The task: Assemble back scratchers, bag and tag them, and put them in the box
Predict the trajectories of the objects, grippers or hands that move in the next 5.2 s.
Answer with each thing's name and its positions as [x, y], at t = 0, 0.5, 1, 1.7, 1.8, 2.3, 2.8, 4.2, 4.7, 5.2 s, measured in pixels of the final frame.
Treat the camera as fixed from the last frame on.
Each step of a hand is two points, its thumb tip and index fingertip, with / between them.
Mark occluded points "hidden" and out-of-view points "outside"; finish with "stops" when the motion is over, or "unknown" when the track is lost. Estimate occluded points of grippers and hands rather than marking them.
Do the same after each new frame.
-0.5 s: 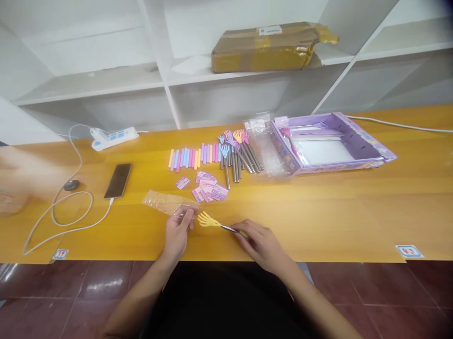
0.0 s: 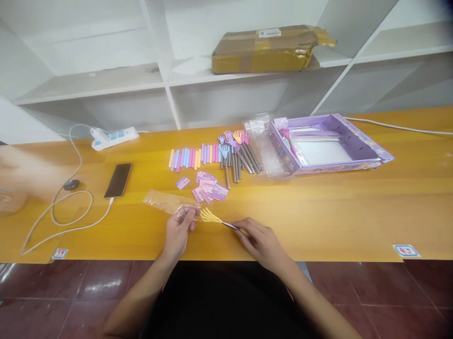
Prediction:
yellow back scratcher with yellow handle: [234, 227] [233, 227] [231, 228] [206, 220] [206, 220] [199, 217] [203, 209] [199, 208] [201, 211] [209, 208]
clear plastic bag: [174, 204] [178, 205] [196, 210] [176, 206] [177, 206] [174, 206] [199, 206] [194, 204] [194, 204] [205, 202]
left hand: [193, 210]/[196, 212] [197, 211]/[199, 215] [212, 224]/[207, 233] [205, 217]/[206, 227] [206, 218]/[207, 225] [210, 220]/[211, 225] [227, 242]/[229, 243] [229, 242]/[226, 242] [229, 245]/[230, 243] [225, 242]/[223, 251]
right hand: [238, 232]/[231, 227] [238, 233]/[230, 227] [237, 233]/[231, 231] [236, 233]/[232, 234] [235, 234]/[231, 234] [237, 235]/[232, 233] [227, 247]/[231, 233] [227, 239]/[228, 239] [225, 241]/[231, 247] [229, 234]/[233, 247]

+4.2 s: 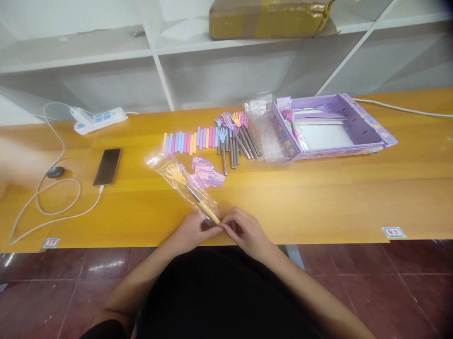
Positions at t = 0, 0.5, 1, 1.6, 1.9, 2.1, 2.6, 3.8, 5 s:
yellow back scratcher with yellow handle: [193, 196] [195, 199] [204, 195] [222, 226] [204, 240] [200, 245] [200, 244] [206, 242] [208, 240]
clear plastic bag: [188, 191] [189, 192] [200, 190] [221, 228] [202, 238] [199, 241] [200, 242] [205, 241] [207, 240]
pink and purple paper tag: hidden hidden hidden hidden hidden [215, 180] [216, 179] [202, 191] [208, 177]
left hand: [225, 229]/[221, 228] [224, 232]/[225, 229] [220, 229]/[218, 237] [209, 215]/[208, 207] [191, 190]/[189, 176] [186, 185]/[186, 179] [188, 187]/[187, 185] [189, 190]/[188, 184] [198, 203]/[200, 180]
right hand: [222, 225]/[223, 226] [220, 228]/[226, 233] [225, 221]/[228, 233] [216, 229]/[217, 228] [198, 254]/[206, 250] [200, 249]/[208, 251] [216, 182]/[219, 174] [207, 201]/[204, 203] [213, 180]/[214, 177]

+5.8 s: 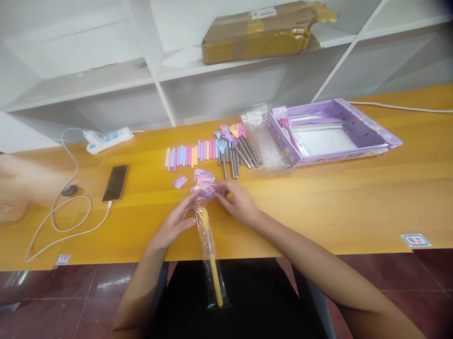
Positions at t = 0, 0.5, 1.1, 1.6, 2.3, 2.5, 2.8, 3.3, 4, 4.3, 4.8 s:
yellow back scratcher with yellow handle: [212, 254] [212, 253] [216, 254] [218, 243] [219, 245] [220, 245] [221, 247] [221, 247] [222, 250] [222, 252] [219, 253]
clear plastic bag: [212, 254] [212, 253] [216, 254] [217, 241] [219, 242] [220, 243] [219, 244] [220, 245] [221, 248] [220, 249] [218, 250]
pink and purple paper tag: [207, 192] [207, 194] [207, 197] [208, 193] [208, 195] [208, 196] [209, 196] [208, 197] [205, 200] stops
left hand: [197, 217]/[201, 191] [198, 217]/[201, 191] [201, 219]/[201, 189] [200, 219]/[200, 186] [204, 220]/[204, 188] [206, 222]/[214, 207] [203, 218]/[207, 197] [201, 216]/[204, 196] [199, 213]/[202, 200] [197, 211]/[201, 195] [197, 206]/[199, 203]
right hand: [215, 193]/[213, 191] [214, 196]/[210, 193] [216, 195]/[205, 192] [217, 198]/[206, 184] [217, 201]/[204, 187] [217, 199]/[205, 188] [219, 198]/[208, 191] [217, 207]/[204, 204] [219, 206]/[204, 203] [219, 209]/[203, 206] [221, 208]/[207, 208]

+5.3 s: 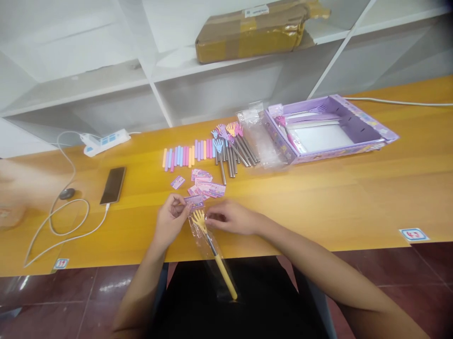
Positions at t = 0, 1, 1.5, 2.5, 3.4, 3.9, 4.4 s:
yellow back scratcher with yellow handle: [216, 253] [214, 252] [215, 252] [283, 134] [272, 132] stops
clear plastic bag: [214, 250] [212, 250] [213, 248] [280, 130] [269, 129] stops
pink and purple paper tag: [195, 202] [195, 203] [193, 200] [275, 106] [271, 108] stops
left hand: [191, 204]/[182, 206] [189, 206]/[190, 200] [193, 205]/[189, 197] [187, 207]/[192, 195] [172, 180]/[176, 182] [162, 159]/[161, 159] [162, 160]/[161, 159]
right hand: [206, 221]/[211, 224] [203, 230]/[218, 228] [210, 258]/[212, 252] [291, 134]/[292, 131] [261, 135]/[260, 138] [237, 148]/[241, 146] [237, 149]/[241, 149]

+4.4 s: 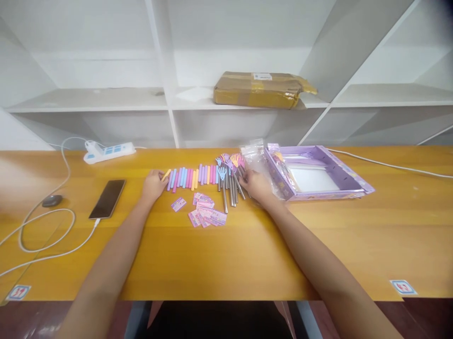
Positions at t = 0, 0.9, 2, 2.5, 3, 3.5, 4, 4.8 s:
yellow handle sleeve: [166, 175] [203, 245] [204, 251] [205, 256] [201, 252] [198, 253] stops
telescopic metal scratcher with yellow claw: [241, 174] [266, 247] [259, 250] [262, 255] [254, 247] [245, 247] [246, 250] [241, 250]
left hand: [166, 178]/[165, 176] [200, 250]/[204, 248] [200, 254]/[207, 247] [201, 259]/[210, 254] [198, 254]/[204, 249] [198, 255]/[199, 253] [199, 257]/[199, 254] [199, 258]/[197, 257]
right hand: [240, 178]/[244, 179] [270, 235]/[258, 241] [268, 242]/[253, 246] [270, 246]/[254, 250] [285, 238]/[270, 237] [277, 236]/[270, 234] [275, 236]/[267, 241] [270, 236]/[263, 243]

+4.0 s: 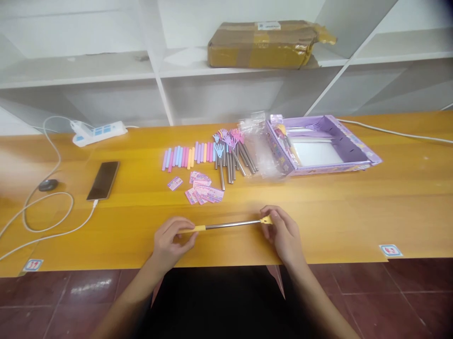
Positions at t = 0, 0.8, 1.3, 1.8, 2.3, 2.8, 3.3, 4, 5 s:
telescopic metal scratcher with yellow claw: [239, 223] [235, 224] [228, 228] [222, 220] [223, 223] [223, 225] [221, 226] [224, 230] [227, 229]
left hand: [195, 231]/[194, 229] [194, 232]/[192, 231] [199, 234]/[197, 234] [194, 227]/[194, 223] [195, 231]/[195, 228] [196, 232]/[196, 232] [197, 232]/[195, 234] [198, 235]/[199, 230] [185, 231]/[193, 225]
right hand: [269, 209]/[261, 214] [264, 209]/[257, 216] [248, 215]/[241, 220] [251, 215]/[247, 209] [252, 217]/[242, 212] [254, 221]/[243, 216] [251, 223]/[241, 217] [246, 227]/[243, 228] [262, 227]/[254, 227]

